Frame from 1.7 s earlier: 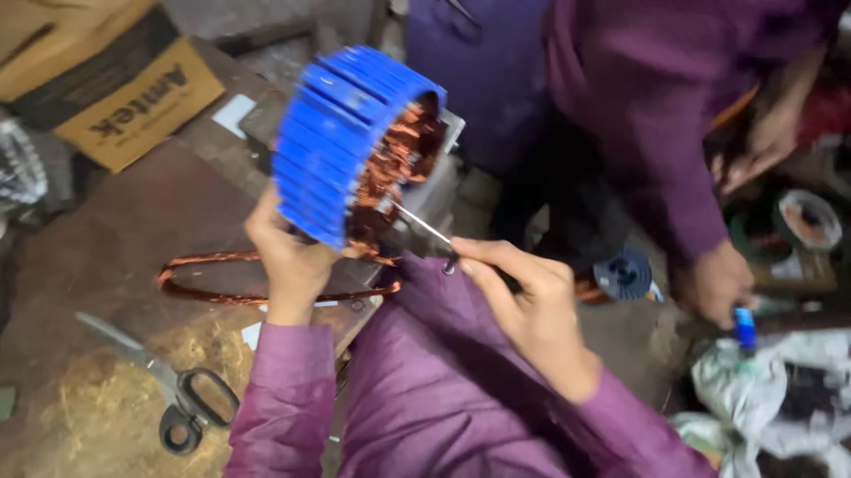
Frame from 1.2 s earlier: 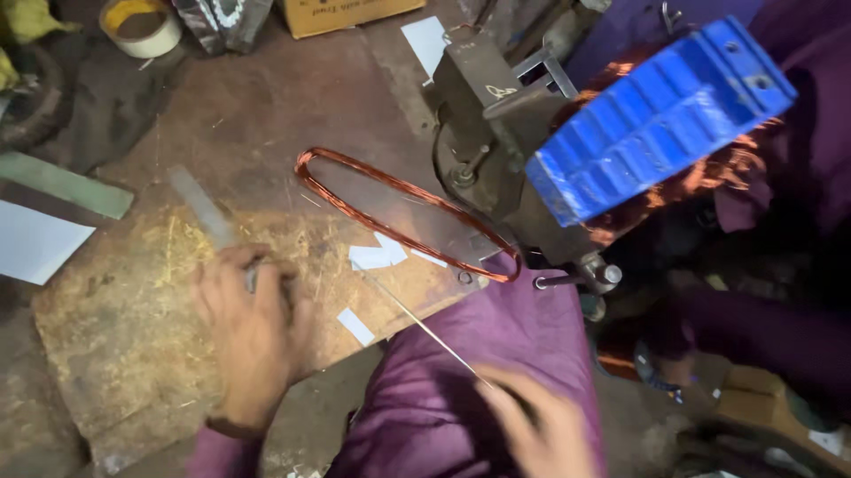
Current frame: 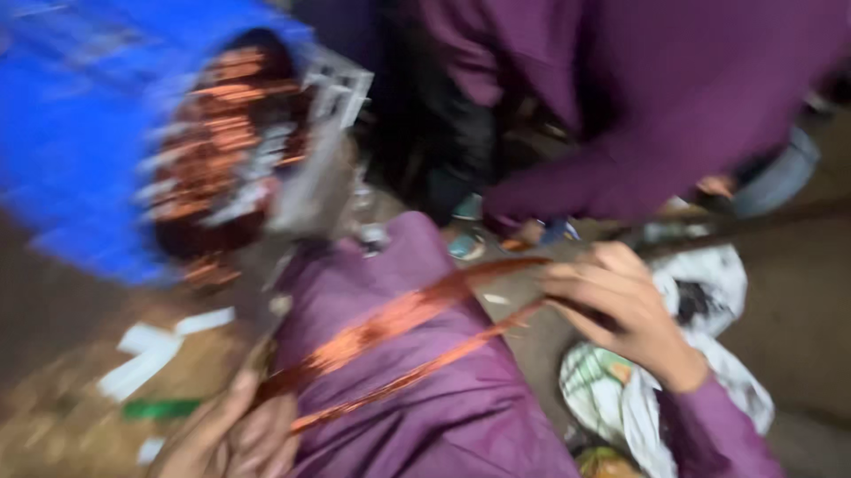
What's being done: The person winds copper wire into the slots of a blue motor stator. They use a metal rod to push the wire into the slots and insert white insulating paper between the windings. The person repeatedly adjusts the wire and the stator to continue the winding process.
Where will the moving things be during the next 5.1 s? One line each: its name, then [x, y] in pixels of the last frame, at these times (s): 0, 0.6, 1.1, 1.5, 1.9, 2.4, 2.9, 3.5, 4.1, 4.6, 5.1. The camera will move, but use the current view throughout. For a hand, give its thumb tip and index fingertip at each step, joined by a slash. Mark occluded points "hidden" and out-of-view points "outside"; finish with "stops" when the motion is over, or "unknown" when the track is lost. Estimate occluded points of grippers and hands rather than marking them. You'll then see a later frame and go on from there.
long copper wire coil: [406, 343] [435, 343] [452, 349] [451, 354] [434, 371] [428, 363] [481, 376] [428, 388] [450, 400] [427, 406] [427, 406]
left hand: [246, 380]/[256, 427] [269, 397]/[283, 427] [291, 398]/[284, 454] [295, 396]/[290, 455] [267, 391]/[256, 440] [289, 377]/[273, 436] [301, 398]/[304, 456] [288, 372]/[283, 408] [318, 397]/[324, 428] [540, 460]/[529, 472] [703, 470]/outside
right hand: [562, 311]/[559, 285] [568, 347]/[605, 329] [579, 354]/[611, 340] [569, 353]/[602, 340] [731, 371]/[742, 358] [763, 390]/[799, 374] [623, 307]/[595, 292] [817, 410]/[804, 415] [778, 421]/[776, 420] outside [813, 454]/[813, 463]

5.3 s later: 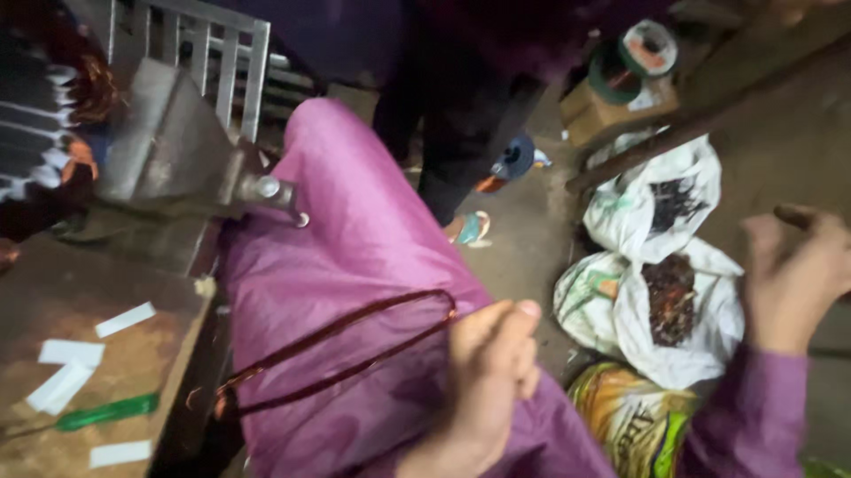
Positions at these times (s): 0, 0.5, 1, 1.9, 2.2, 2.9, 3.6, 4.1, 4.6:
long copper wire coil: [339, 352] [339, 352] [339, 352] [319, 355] [271, 394] [295, 367] [318, 376] [359, 327] [356, 337]
left hand: [537, 310]/[519, 348] [493, 301]/[498, 341] [296, 452]/[257, 450] [182, 422]/[212, 418] [154, 433]/[193, 450] [276, 448]/[223, 401] [218, 411]/[238, 457] [227, 382]/[239, 426] [208, 369]/[215, 417]
right hand: [779, 223]/[794, 214] [527, 335]/[522, 319] [643, 282]/[643, 281] [587, 224]/[592, 218] [297, 389]/[263, 380] [292, 324]/[295, 311] [367, 357]/[352, 342] [402, 282]/[369, 279] [683, 297]/[669, 270]

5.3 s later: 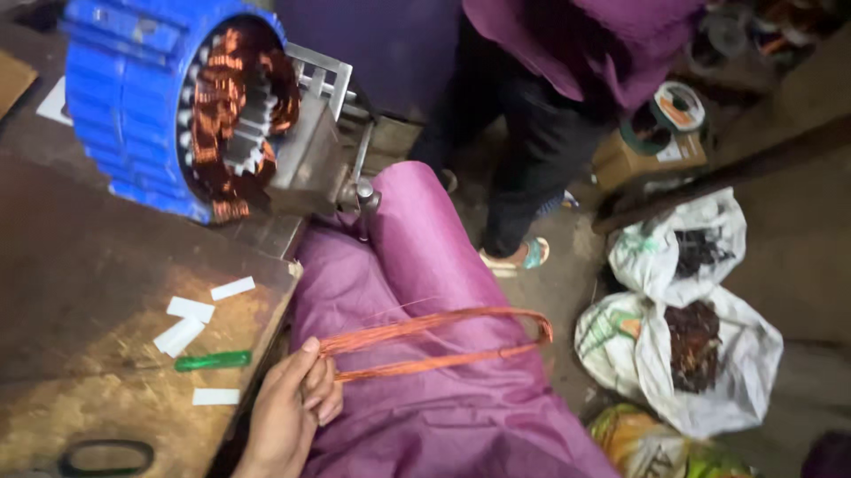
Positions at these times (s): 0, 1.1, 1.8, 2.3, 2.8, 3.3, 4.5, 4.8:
long copper wire coil: [436, 341] [433, 335] [283, 89] [285, 138] [289, 150] [264, 140] stops
white insulating paper strip: [233, 288] [233, 288] [233, 288] [233, 288] [233, 288] [233, 288] [356, 299] [326, 124]
left hand: [307, 339]/[301, 384] [357, 355]/[353, 399] [107, 93]/[130, 101] [168, 102]/[159, 91] [159, 116]/[135, 102] outside [318, 278]/[279, 256] [79, 58]/[69, 55]
right hand: [780, 426]/[792, 399] [495, 297]/[499, 262] [339, 146]/[343, 128] [306, 108]/[307, 94] [312, 119]/[313, 110] [268, 218]/[264, 205] [335, 282]/[332, 267] [299, 115]/[306, 101]

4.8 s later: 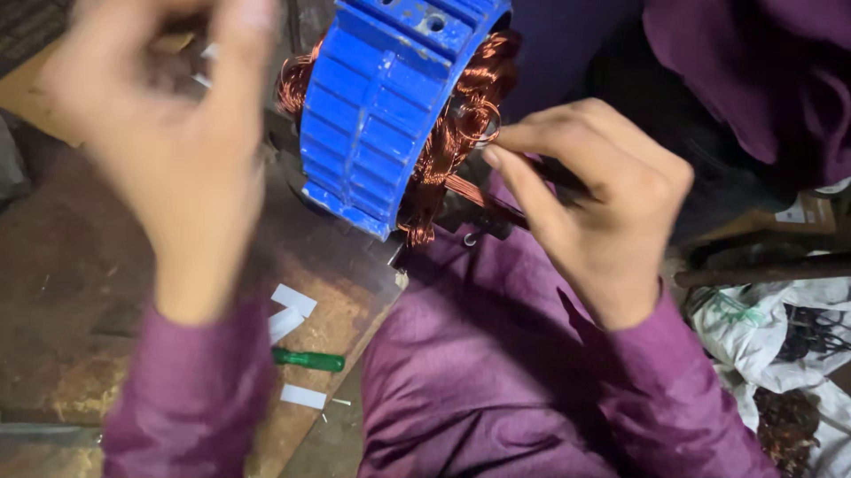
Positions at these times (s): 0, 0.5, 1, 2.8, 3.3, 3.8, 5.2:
left hand: [264, 49]/[253, 44] [377, 87]/[370, 62] [341, 86]/[326, 75] unknown
right hand: [493, 147]/[514, 136] [492, 133]/[506, 134] [489, 141]/[502, 145] [475, 150]/[481, 145] [489, 151]/[499, 143] [490, 158]/[463, 126] [464, 150]/[475, 135]

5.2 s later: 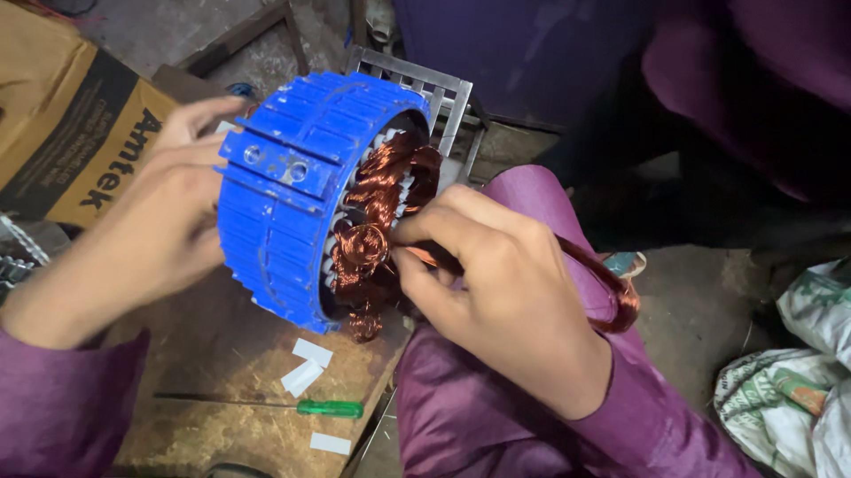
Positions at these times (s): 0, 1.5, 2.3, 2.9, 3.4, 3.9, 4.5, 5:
white insulating paper strip: [299, 376] hidden [487, 379] hidden hidden hidden hidden hidden
left hand: [292, 230]/[312, 205] [337, 444]/[316, 420] [443, 394]/[417, 376] [287, 317]/[318, 196] [262, 313]/[327, 187] [263, 318]/[323, 159] [288, 298]/[294, 198] [281, 268]/[271, 224]
right hand: [403, 260]/[411, 245] [384, 403]/[369, 390] [455, 388]/[451, 366] [419, 243]/[430, 228] [414, 249]/[416, 229] [411, 243]/[425, 229] [417, 252]/[417, 232] [428, 270]/[401, 237]

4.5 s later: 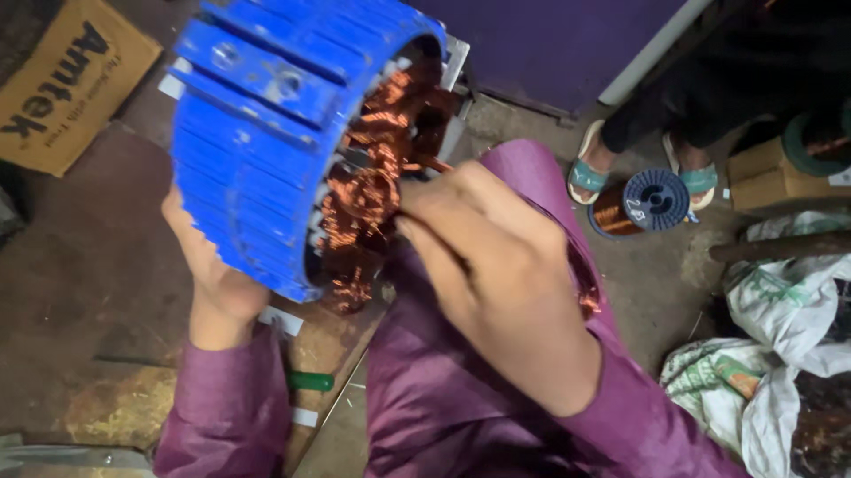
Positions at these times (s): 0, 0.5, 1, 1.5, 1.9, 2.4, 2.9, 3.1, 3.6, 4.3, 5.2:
long copper wire coil: [578, 281] [578, 281] [578, 281] [578, 281] [513, 249] [478, 204] [466, 229] [490, 244] [495, 232] [483, 217] [455, 208]
left hand: [245, 271]/[258, 146] [240, 228]/[229, 175] [242, 284]/[292, 170] [244, 279]/[277, 141] [285, 69]/outside [270, 83]/[269, 17] [276, 75]/[292, 31] [269, 102]/[278, 44] [230, 58]/[235, 39] [178, 155]/[182, 150] [334, 356]/[447, 349]
right hand: [407, 226]/[409, 203] [417, 248]/[390, 208] [450, 274]/[406, 235] [432, 276]/[391, 222] [416, 294]/[425, 267] [414, 310]/[418, 278] [439, 318]/[439, 291] [517, 349]/[513, 318] [511, 328]/[501, 299] [553, 310]/[552, 284] [590, 249]/[551, 238]

